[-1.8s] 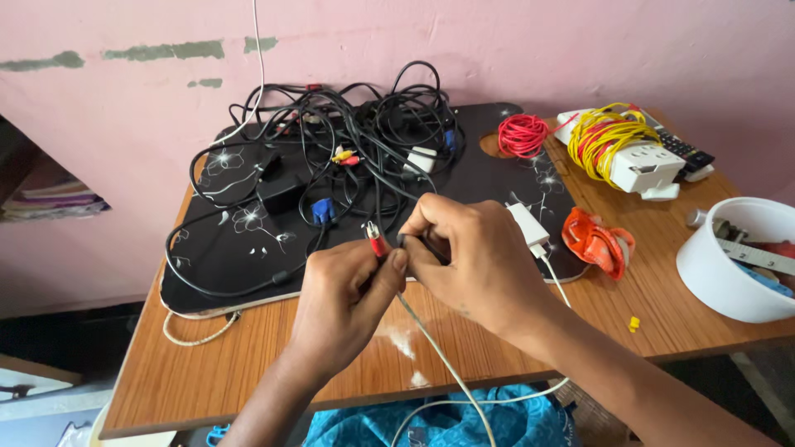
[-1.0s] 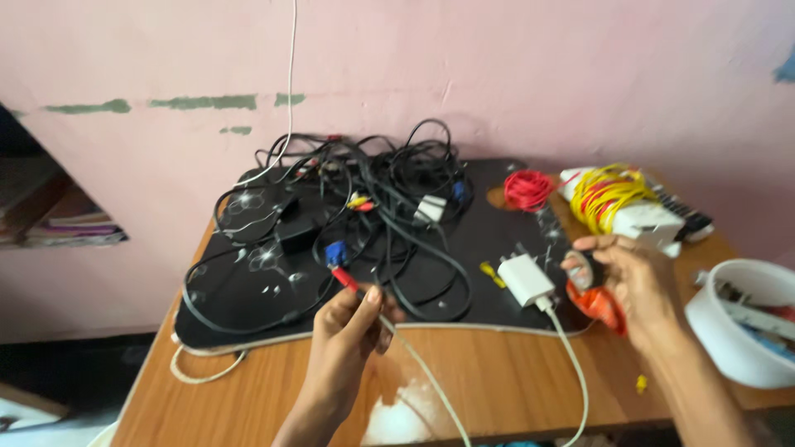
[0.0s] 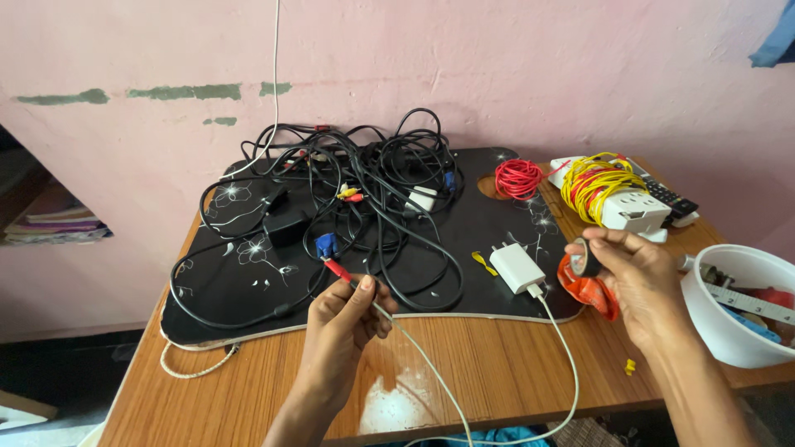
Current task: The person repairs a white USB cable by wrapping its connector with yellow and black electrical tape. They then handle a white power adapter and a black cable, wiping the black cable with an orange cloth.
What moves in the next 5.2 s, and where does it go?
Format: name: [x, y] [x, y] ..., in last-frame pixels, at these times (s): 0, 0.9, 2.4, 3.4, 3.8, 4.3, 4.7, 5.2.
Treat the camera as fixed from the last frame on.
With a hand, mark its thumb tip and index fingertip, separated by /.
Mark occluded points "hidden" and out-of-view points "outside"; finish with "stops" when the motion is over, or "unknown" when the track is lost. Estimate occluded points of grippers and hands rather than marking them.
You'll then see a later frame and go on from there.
white USB cable with red connector: [415, 345] [421, 317] [414, 232] [400, 239] [391, 224] [400, 249] [394, 247] [394, 236]
black electrical tape roll: [584, 257] [601, 254] stops
left hand: [367, 280]/[382, 292] [377, 270]/[381, 277] [394, 207]/[397, 207] [380, 204]/[376, 208] [388, 208]/[381, 209] [380, 203]/[387, 200] [375, 204]/[382, 207] [343, 184]/[391, 181]
right hand: [597, 243]/[588, 238] [514, 235]/[516, 237] [409, 208]/[405, 215] [396, 211]/[405, 209] [390, 224]/[396, 226] [390, 229]/[385, 240] [384, 229]/[387, 242] [393, 219]/[385, 230]

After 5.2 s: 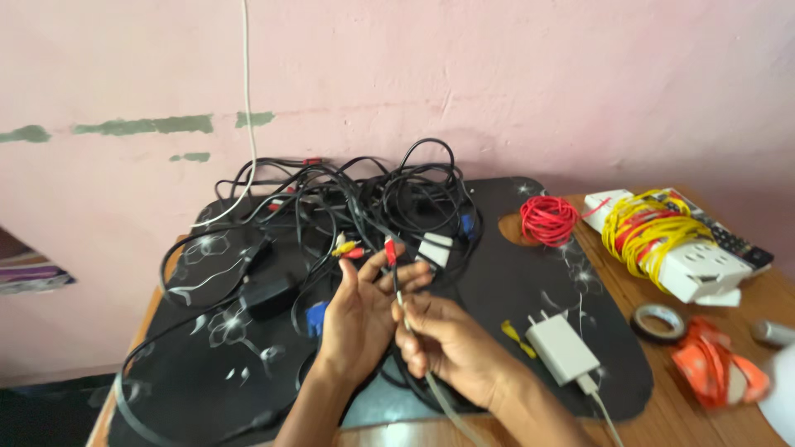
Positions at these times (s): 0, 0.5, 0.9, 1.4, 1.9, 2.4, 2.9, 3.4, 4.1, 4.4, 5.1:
white USB cable with red connector: [410, 328] outside outside outside outside outside outside outside outside outside outside
white power adapter: [562, 349] [562, 349] [562, 349] [562, 349] [562, 349] [562, 349] [562, 349] [545, 343] outside outside outside
left hand: [339, 258]/[402, 247] [316, 412]/[413, 393] outside outside outside outside outside outside outside outside outside
right hand: [408, 304]/[398, 318] [487, 442]/[478, 437] outside outside outside outside outside [527, 383]/[551, 328] outside outside outside

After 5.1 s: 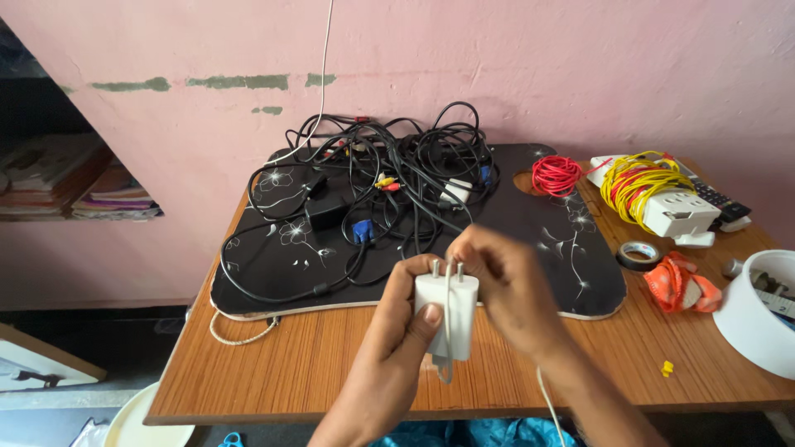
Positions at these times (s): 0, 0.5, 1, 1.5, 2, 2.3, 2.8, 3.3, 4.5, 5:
white USB cable with red connector: [447, 310] [381, 282] [434, 302] [423, 327] [336, 281] [440, 316] [416, 263] [373, 217] [357, 242] [378, 234]
white power adapter: [446, 314] [368, 265] [431, 306] [434, 334] [315, 260] [440, 308] [428, 238] [359, 186] [359, 205] [375, 210]
left hand: [435, 302]/[445, 270] [366, 272]/[353, 237] [423, 299]/[432, 251] [418, 316]/[421, 272] [317, 270]/[316, 233] [423, 306]/[437, 265] [412, 240]/[411, 211] [360, 210]/[352, 181] [351, 217]/[341, 191] [367, 221]/[356, 203]
right hand: [454, 256]/[450, 266] [392, 410]/[383, 371] [445, 263]/[459, 262] [441, 301]/[429, 310] [399, 380]/[398, 378] [458, 266]/[467, 273] [450, 236]/[444, 252] [406, 292]/[411, 288] [409, 260]/[398, 254] [435, 248]/[435, 237]

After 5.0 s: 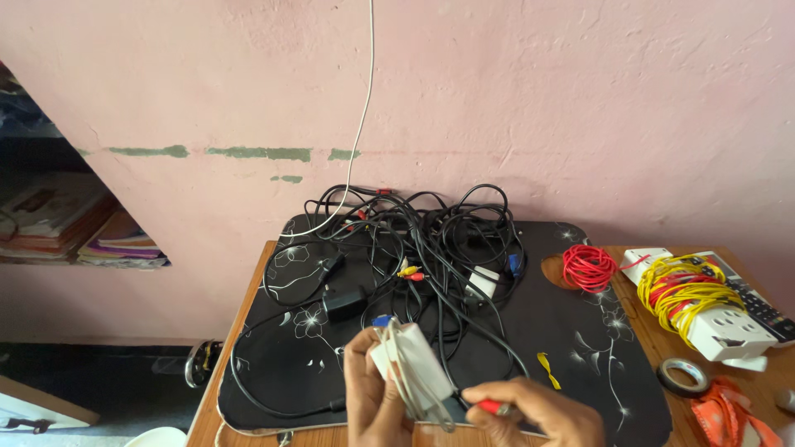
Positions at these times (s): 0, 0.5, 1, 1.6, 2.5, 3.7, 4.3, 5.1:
white USB cable with red connector: [410, 379] [440, 388] [457, 400] [460, 397] [490, 387] [447, 374] [531, 309] [638, 296]
white power adapter: [411, 366] [435, 388] [439, 385] [445, 388] [465, 386] [433, 362] [516, 306] [632, 297]
left hand: [398, 363]/[384, 331] [436, 379]/[416, 347] [455, 396]/[429, 359] [460, 414]/[437, 359] [496, 430]/[473, 359] [406, 361]/[424, 322] [483, 342]/[454, 288] [444, 408]/[442, 363]
right hand: [477, 405]/[477, 388] [483, 398]/[496, 381] [486, 413]/[484, 387] outside/[483, 399] [507, 422]/[497, 408] outside/[484, 364] [524, 342]/[537, 301] [589, 313]/[619, 295]

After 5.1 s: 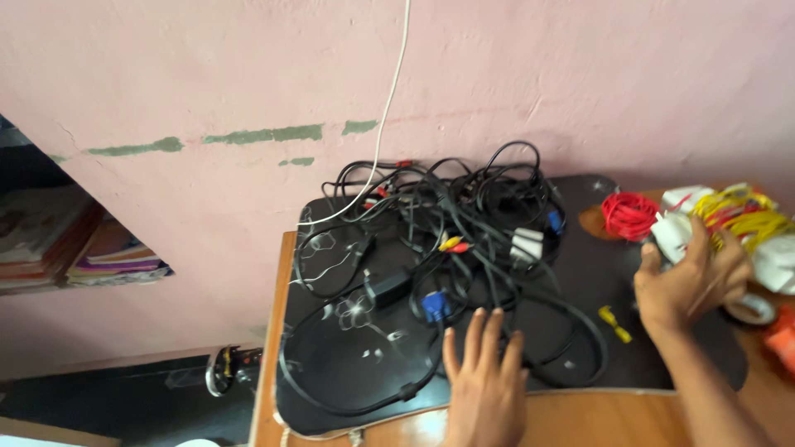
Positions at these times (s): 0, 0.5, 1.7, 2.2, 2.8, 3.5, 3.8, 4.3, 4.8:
white USB cable with red connector: [686, 233] [703, 246] stops
black power adapter with thin cord: [389, 287] [389, 287] [389, 287] [389, 287] [389, 287] [405, 290] [413, 292] [480, 281] [301, 338]
thick black cable: [562, 305] [562, 305] [562, 305] [517, 290] [641, 205] [574, 307] stops
left hand: [523, 377]/[514, 332] [505, 393]/[513, 352] [536, 398]/[534, 371] [542, 399]/[543, 376] [559, 416]/[549, 406] [443, 296]/[411, 265] [433, 297]/[414, 277] [469, 261]/[485, 266] [307, 321]/[312, 322]
right hand: [645, 257]/[680, 234] [617, 277]/[606, 276] [751, 394]/[729, 349] [517, 306]/[515, 270] [656, 231]/[653, 216] [518, 245]/[518, 208] [496, 245]/[494, 228] [512, 272]/[485, 250] [517, 235]/[526, 231]

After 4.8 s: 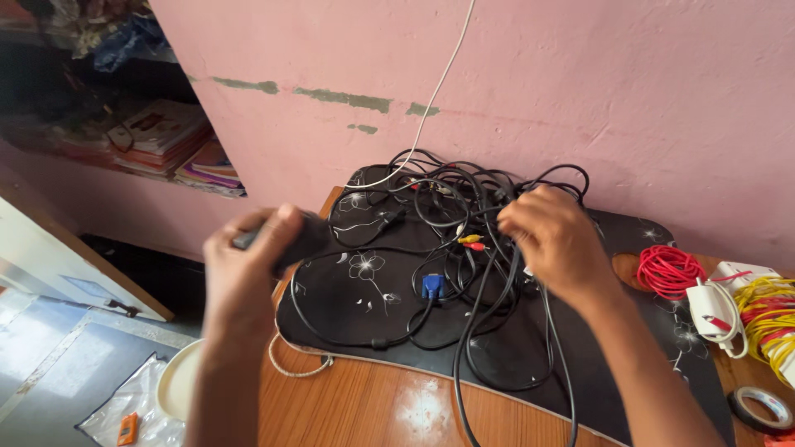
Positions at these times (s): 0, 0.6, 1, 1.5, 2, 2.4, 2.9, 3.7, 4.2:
black power adapter with thin cord: [288, 238] [135, 240] [216, 247] [378, 292] [381, 325] stops
left hand: [286, 213]/[294, 221] [70, 205]/[108, 216] [173, 220]/[217, 224] [407, 288]/[386, 278] [358, 228]/[371, 230] [223, 201]/[248, 226] [420, 257]/[418, 222] [188, 218]/[214, 233] [453, 274]/[456, 279]
right hand: [502, 226]/[511, 225] [604, 34]/[585, 49] [571, 26]/[566, 41] [425, 249]/[438, 251] [492, 249]/[499, 248] [593, 204]/[599, 201] [423, 237]/[428, 232] [612, 271]/[609, 270] [459, 342]/[448, 255]

